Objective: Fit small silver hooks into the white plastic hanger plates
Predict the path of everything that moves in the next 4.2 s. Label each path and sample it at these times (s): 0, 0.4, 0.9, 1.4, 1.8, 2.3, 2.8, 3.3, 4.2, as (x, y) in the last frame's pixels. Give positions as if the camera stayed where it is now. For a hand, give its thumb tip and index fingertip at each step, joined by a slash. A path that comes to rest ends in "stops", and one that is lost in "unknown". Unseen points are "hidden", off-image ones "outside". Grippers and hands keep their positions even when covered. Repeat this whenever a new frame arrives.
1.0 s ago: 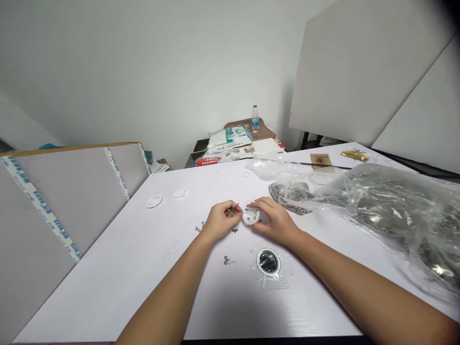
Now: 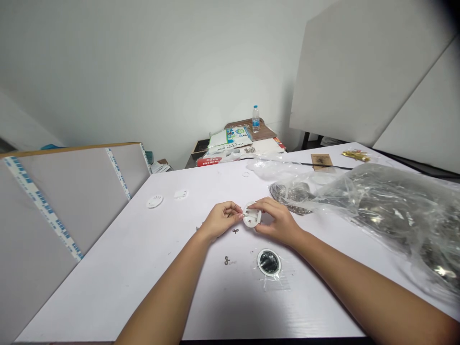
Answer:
thin dark metal pick tool: (231, 212) (229, 210) (226, 211) (231, 212) (241, 215) (243, 221) stops
left hand: (246, 216)/(242, 214) (244, 218)/(239, 220) (244, 221)/(236, 222) (248, 218)/(242, 221) (239, 216)/(243, 217) (242, 222)/(248, 224) (239, 221)/(245, 226) (237, 222)/(245, 227) (239, 222)/(249, 223)

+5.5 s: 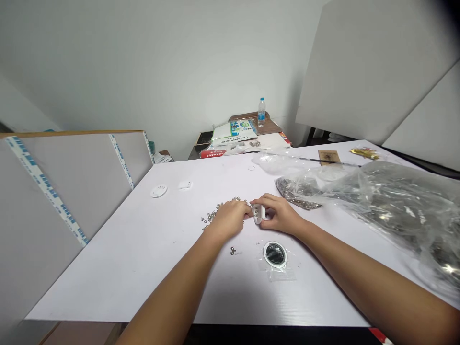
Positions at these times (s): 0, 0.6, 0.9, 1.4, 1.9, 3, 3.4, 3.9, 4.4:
left hand: (244, 216)/(251, 220) (247, 215)/(252, 218) (237, 209)/(239, 214) (243, 213)/(250, 216) (243, 214)/(250, 216) (236, 216)/(245, 219) stops

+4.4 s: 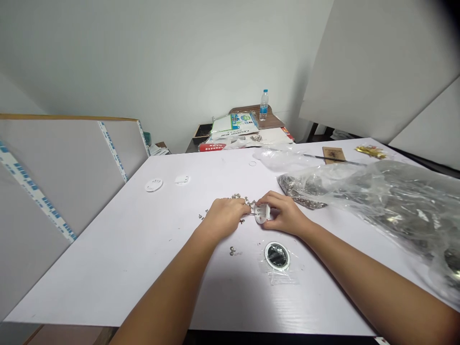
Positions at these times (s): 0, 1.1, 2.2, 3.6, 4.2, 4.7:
thin dark metal pick tool: (251, 213) (251, 213) (253, 214) (246, 200) stops
left hand: (239, 213)/(246, 218) (233, 214)/(241, 219) (234, 216)/(244, 219) (260, 210)/(252, 210) (258, 206)/(252, 207) (256, 205)/(255, 206)
right hand: (266, 220)/(257, 208) (266, 220)/(257, 208) (265, 218)/(257, 209) (268, 203)/(268, 218) (266, 204)/(273, 223) (269, 202)/(272, 220)

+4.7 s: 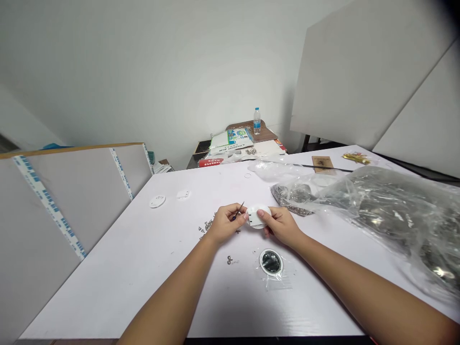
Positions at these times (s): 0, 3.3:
left hand: (248, 215)/(248, 216) (188, 196)/(184, 194)
right hand: (259, 212)/(263, 229) (285, 313)/(276, 314)

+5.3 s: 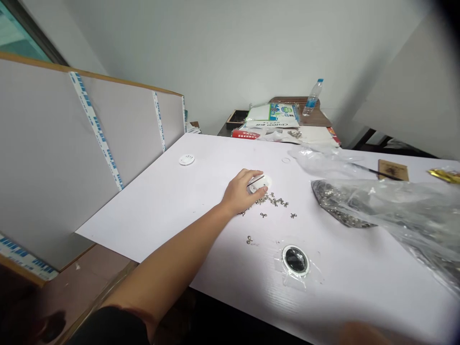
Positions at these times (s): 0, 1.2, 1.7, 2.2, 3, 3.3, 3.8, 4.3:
white round plastic hanger plate: (260, 183) (261, 186) (261, 187) (261, 186) (292, 207) (296, 203) (297, 197) (288, 201)
thin dark metal pick tool: (256, 179) (257, 183) (257, 182) (256, 182) (268, 196) (256, 184) (257, 188) (259, 189)
left hand: (265, 189)/(264, 175) (266, 191)/(264, 177) (266, 192)/(265, 178) (266, 191)/(264, 178) (281, 203)/(285, 187) (261, 191)/(260, 188) (263, 196)/(262, 194) (262, 195)/(264, 196)

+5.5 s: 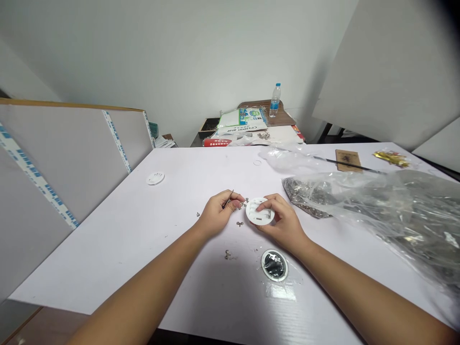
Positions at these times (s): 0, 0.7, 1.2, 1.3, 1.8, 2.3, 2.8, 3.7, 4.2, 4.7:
thin dark metal pick tool: (229, 198) (226, 197) (240, 187) (239, 188) (234, 194) (231, 193) (233, 194) (244, 197) (245, 209) (245, 211)
left hand: (240, 200)/(244, 201) (243, 203)/(242, 201) (253, 198)/(251, 198) (250, 197)/(250, 197) (246, 202)/(244, 204) (249, 202)/(244, 204) (249, 201)/(244, 202) (243, 199)/(245, 197) (242, 210)/(251, 211) (241, 211)/(250, 212)
right hand: (255, 221)/(258, 211) (249, 226)/(254, 206) (258, 211)/(257, 194) (259, 210)/(257, 195) (259, 213)/(255, 201) (258, 214)/(252, 203) (260, 217)/(255, 210) (263, 216)/(256, 194) (262, 222)/(250, 199) (263, 222)/(249, 202)

